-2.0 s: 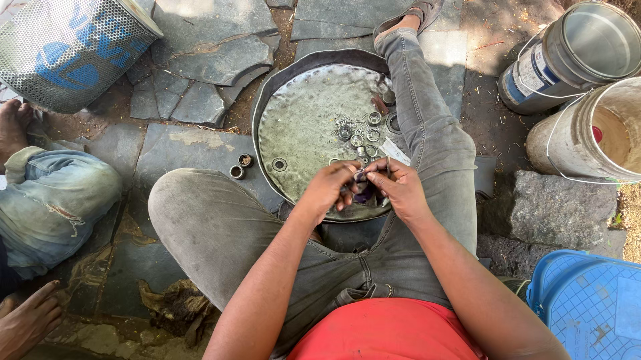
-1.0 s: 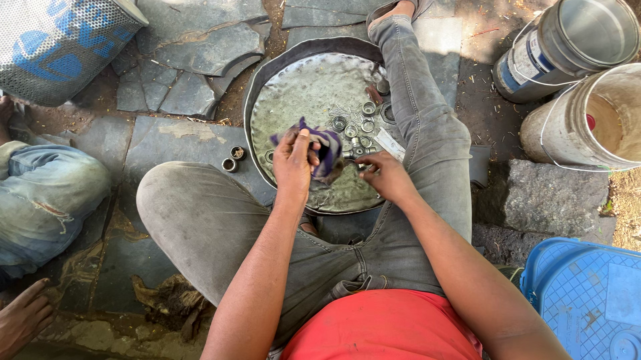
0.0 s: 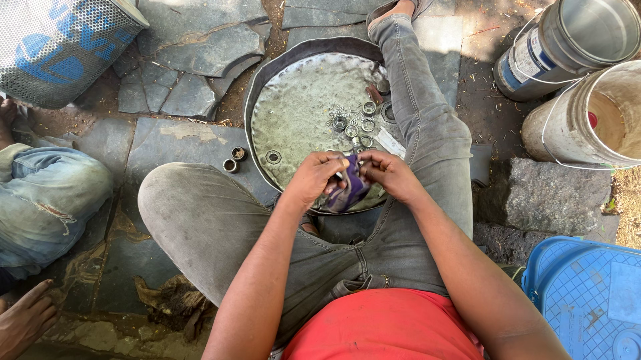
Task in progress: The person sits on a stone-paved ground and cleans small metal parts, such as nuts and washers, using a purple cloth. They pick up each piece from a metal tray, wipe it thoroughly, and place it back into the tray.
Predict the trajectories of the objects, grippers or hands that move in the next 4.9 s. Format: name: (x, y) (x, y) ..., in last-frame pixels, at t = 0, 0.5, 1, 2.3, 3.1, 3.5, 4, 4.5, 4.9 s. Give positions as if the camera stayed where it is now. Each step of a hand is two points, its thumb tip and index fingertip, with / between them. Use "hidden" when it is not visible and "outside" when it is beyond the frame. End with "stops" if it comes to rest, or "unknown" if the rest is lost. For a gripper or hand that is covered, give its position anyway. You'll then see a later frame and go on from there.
purple and grey striped cloth: (348, 186) (342, 184) (346, 164) (357, 174) (344, 181) (345, 185) (359, 186) (357, 192) (353, 196)
left hand: (346, 162)/(349, 170) (334, 156)/(339, 163) (333, 153)/(337, 162) (346, 168)/(338, 166) (340, 162)/(339, 170) (343, 164)/(340, 171) (329, 148)/(349, 162) (350, 159)/(359, 176) (342, 155)/(354, 178)
right hand: (360, 171)/(353, 161) (361, 172)/(359, 168) (386, 150)/(383, 150) (377, 163)/(364, 143) (363, 169)/(363, 158) (356, 179)/(359, 169) (369, 170)/(372, 165) (358, 175)/(360, 167) (352, 181)/(354, 172)

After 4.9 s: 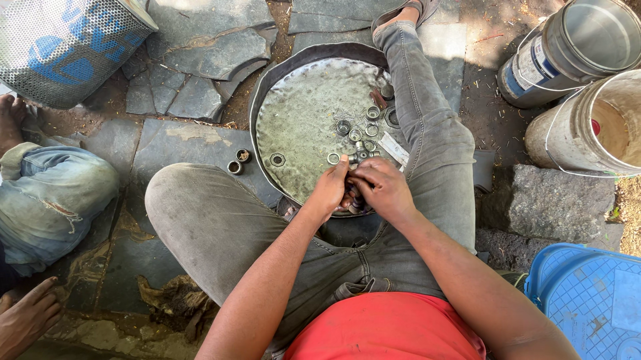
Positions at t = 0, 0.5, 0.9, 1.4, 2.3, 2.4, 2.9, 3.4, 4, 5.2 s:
purple and grey striped cloth: (355, 196) (358, 202) (351, 204) (378, 182) (358, 190) (358, 188) (362, 183) (365, 178) (354, 172) (359, 188)
left hand: (343, 155)/(355, 178) (350, 158)/(343, 185) (358, 162)/(344, 183) (361, 187)/(364, 158) (362, 182)/(356, 178) (359, 183)/(353, 178) (362, 174)/(357, 171) (361, 169)/(360, 166) (324, 163)/(316, 143) (362, 167)/(361, 161)
right hand: (353, 181)/(355, 172) (353, 182)/(355, 173) (352, 182)/(354, 174) (388, 156)/(391, 151) (370, 183)/(369, 169) (368, 183)/(367, 170) (372, 174)/(377, 167) (378, 169)/(377, 164) (384, 166)/(385, 160) (373, 166)/(370, 161)

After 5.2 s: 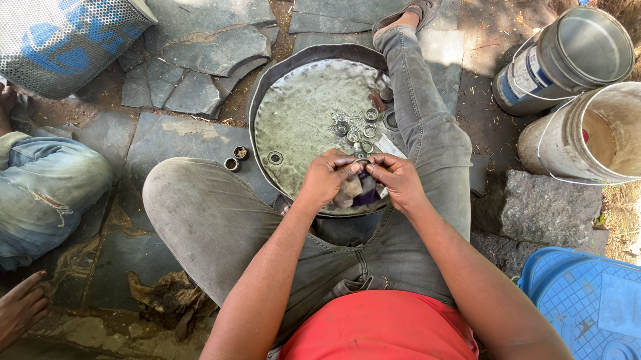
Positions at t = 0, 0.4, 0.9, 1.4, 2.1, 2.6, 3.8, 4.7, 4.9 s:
purple and grey striped cloth: (356, 189) (357, 199) (356, 191) (362, 190) (355, 194) (358, 189) (355, 179) (365, 176) (360, 177)
round metal bearing ring: (362, 163) (359, 177) (361, 165) (359, 176) (362, 170) (359, 168) (355, 154) (356, 166) (359, 174)
left hand: (359, 169)/(358, 163) (361, 184)/(357, 175) (357, 170)/(356, 163) (360, 182)/(352, 175) (357, 171)/(353, 166) (358, 174)/(357, 165) (353, 155)/(349, 152) (361, 172)/(354, 169) (362, 182)/(358, 177)
right hand: (369, 168)/(367, 163) (367, 181)/(367, 171) (366, 171)/(362, 167) (366, 178)/(365, 168) (362, 173)/(357, 171) (366, 174)/(365, 164) (376, 173)/(370, 156) (376, 168)/(375, 157) (369, 178)/(360, 163)

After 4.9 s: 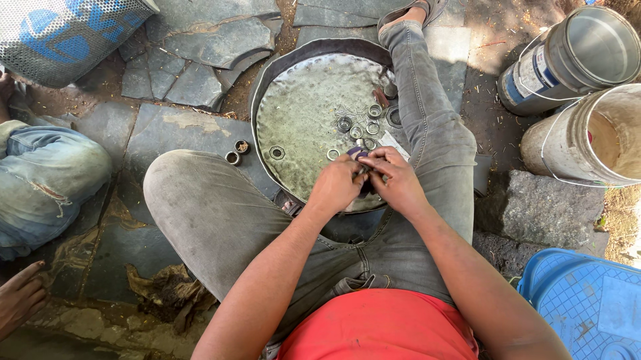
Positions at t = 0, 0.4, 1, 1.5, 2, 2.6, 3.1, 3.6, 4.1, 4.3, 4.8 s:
purple and grey striped cloth: (362, 172) (355, 199) (358, 194) (353, 193) (352, 186) (354, 175) (362, 180) stops
round metal bearing ring: (361, 169) (362, 177) (365, 167) (361, 165) (358, 164) (369, 168) stops
left hand: (364, 177)/(359, 173) (365, 186)/(358, 178) (368, 174)/(364, 168) (363, 176)/(356, 173) (355, 160)/(354, 159) (346, 156)/(340, 156) (358, 174)/(357, 163) (360, 169)/(357, 161) (358, 171)/(355, 157) (359, 169)/(357, 160) (357, 174)/(354, 161)
right hand: (370, 174)/(363, 159) (367, 180)/(367, 167) (368, 170)/(369, 160) (363, 179)/(364, 163) (361, 164)/(355, 165) (372, 172)/(374, 163) (371, 174)/(373, 168) (372, 168)/(370, 160) (371, 170)/(370, 159) stops

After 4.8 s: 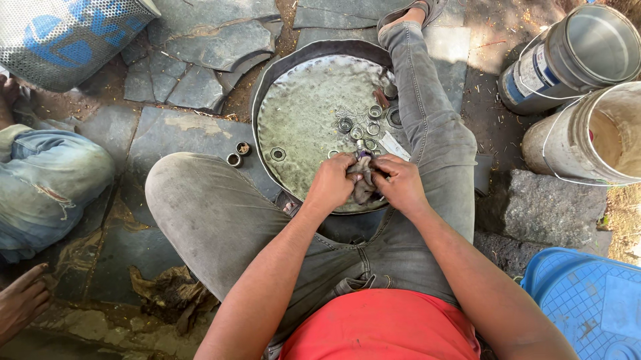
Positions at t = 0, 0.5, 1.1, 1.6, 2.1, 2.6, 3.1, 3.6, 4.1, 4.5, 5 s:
purple and grey striped cloth: (364, 180) (368, 178) (363, 172) (371, 178) (390, 187) (400, 162) (374, 180) (393, 178) (392, 168) (386, 157) (390, 162)
round metal bearing ring: (372, 167) (373, 162) (373, 158) hidden hidden hidden hidden hidden hidden hidden (398, 144)
left hand: (360, 176)/(356, 163) (362, 171)/(359, 165) (354, 166)/(355, 163) (366, 168)/(357, 161) (398, 173)/(391, 162) (409, 138)/(409, 135) (369, 160)/(374, 158) (399, 179)/(392, 177) (387, 159)/(376, 163) (387, 152)/(383, 153) (390, 158)/(386, 161)
right hand: (373, 175)/(372, 164) (374, 168)/(372, 159) (376, 163)/(374, 156) (382, 171)/(379, 162) (406, 171)/(400, 153) (425, 136)/(415, 119) (389, 158)/(382, 144) (419, 169)/(408, 146) (406, 157)/(400, 138) (402, 139)/(400, 129) (402, 149)/(400, 135)

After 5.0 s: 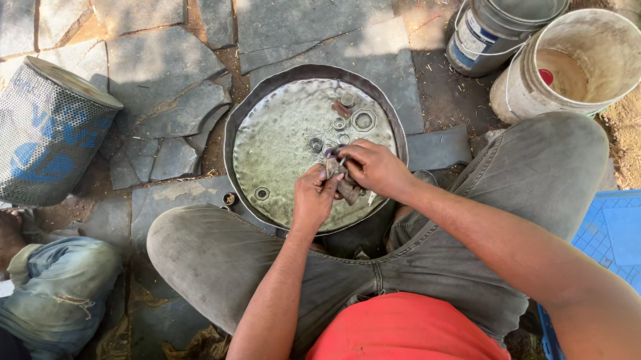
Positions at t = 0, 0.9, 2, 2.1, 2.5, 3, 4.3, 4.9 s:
purple and grey striped cloth: (340, 179) (340, 186) (338, 189) (339, 185) (337, 189) (344, 215) (355, 209) (361, 215)
round metal bearing ring: (342, 161) hidden (339, 168) (340, 167) (342, 166) (335, 190) (361, 185) (359, 188)
left hand: (340, 175)/(338, 179) (340, 179)/(335, 177) (340, 180)/(336, 176) (340, 182)/(334, 177) (335, 179)/(333, 180) (319, 196)/(326, 189) (336, 196)/(338, 179) (349, 196)/(352, 194)
right hand: (347, 164)/(340, 152) (345, 171)/(337, 158) (345, 170)/(338, 160) (347, 177)/(336, 161) (345, 171)/(341, 161) (377, 195)/(364, 188) (371, 186)/(366, 189) (370, 189)/(364, 191)

